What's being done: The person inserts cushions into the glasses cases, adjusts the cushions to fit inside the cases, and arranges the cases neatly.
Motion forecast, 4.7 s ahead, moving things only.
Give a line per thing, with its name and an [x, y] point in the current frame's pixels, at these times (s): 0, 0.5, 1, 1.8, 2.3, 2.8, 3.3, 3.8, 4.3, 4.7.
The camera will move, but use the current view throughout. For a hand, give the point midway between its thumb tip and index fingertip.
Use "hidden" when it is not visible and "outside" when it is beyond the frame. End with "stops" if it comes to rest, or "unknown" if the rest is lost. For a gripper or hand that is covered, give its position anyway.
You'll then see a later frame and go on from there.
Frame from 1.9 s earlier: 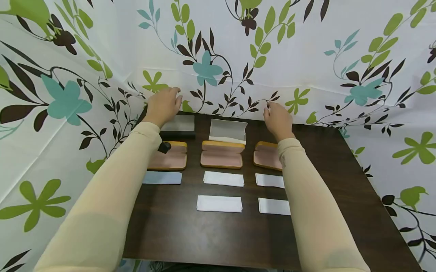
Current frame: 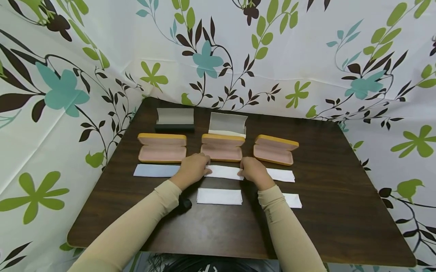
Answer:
white folded cloth cushion: [224, 172] [222, 172] [221, 170] [221, 156] stops
left hand: [207, 172] [205, 170] [205, 167] [205, 152] [203, 148] [202, 144] [202, 147] [204, 157] stops
right hand: [239, 175] [237, 172] [238, 172] [235, 155] [235, 152] [234, 151] [235, 151] [236, 159] [238, 156] [235, 139]

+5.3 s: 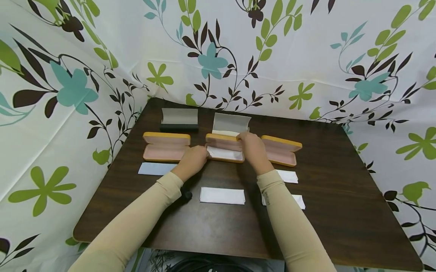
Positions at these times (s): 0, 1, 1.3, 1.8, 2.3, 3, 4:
left hand: [204, 159] [210, 139] [213, 141] [205, 152] [206, 153] [207, 153] [207, 190]
right hand: [239, 140] [238, 143] [238, 144] [235, 155] [236, 156] [235, 158] [236, 184]

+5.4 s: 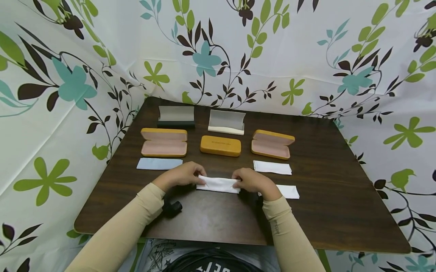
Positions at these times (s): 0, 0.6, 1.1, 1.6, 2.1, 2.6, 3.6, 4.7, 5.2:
white folded cloth cushion: [219, 184] [219, 174] [219, 163] [221, 150] [224, 139] [226, 129] [227, 125] stops
left hand: [203, 184] [204, 172] [205, 159] [207, 145] [210, 134] [212, 125] [214, 119] stops
right hand: [233, 188] [233, 177] [232, 162] [234, 151] [237, 138] [240, 127] stops

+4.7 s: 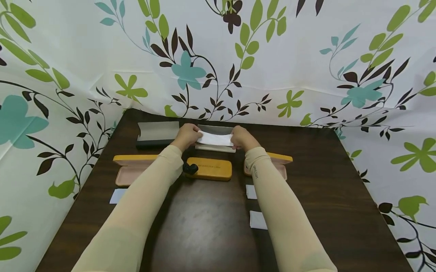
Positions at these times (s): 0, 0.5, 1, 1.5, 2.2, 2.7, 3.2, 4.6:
left hand: [199, 134] [199, 134] [197, 132] [200, 138] [202, 146] [201, 131] [200, 129] [199, 139]
right hand: [231, 140] [233, 142] [231, 141] [230, 137] [224, 145] [226, 145] [229, 131] [227, 144]

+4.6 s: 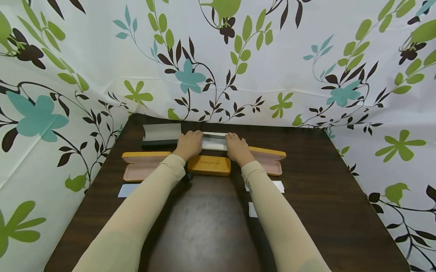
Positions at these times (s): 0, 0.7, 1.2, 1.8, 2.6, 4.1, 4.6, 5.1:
white folded cloth cushion: [277, 186] [277, 186] [277, 186] [277, 186] [277, 186] [264, 185] [262, 182] [262, 180]
left hand: [200, 138] [201, 150] [202, 150] [208, 150] [238, 181] [247, 184] [248, 180] [247, 176]
right hand: [225, 142] [226, 155] [225, 152] [228, 152] [249, 165] [280, 185] [278, 183] [277, 181]

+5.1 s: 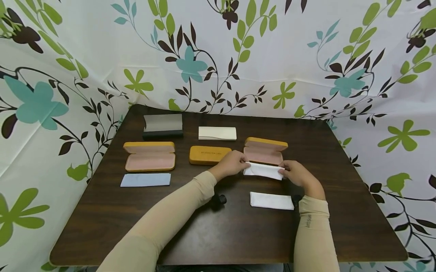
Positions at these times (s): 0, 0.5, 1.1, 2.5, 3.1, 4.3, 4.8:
white folded cloth cushion: [264, 171] [265, 165] [265, 163] [260, 157] [262, 153] [275, 149] [275, 150]
left hand: [249, 167] [248, 162] [250, 160] [249, 153] [247, 151] [245, 147] [247, 159]
right hand: [279, 173] [279, 168] [279, 164] [280, 158] stops

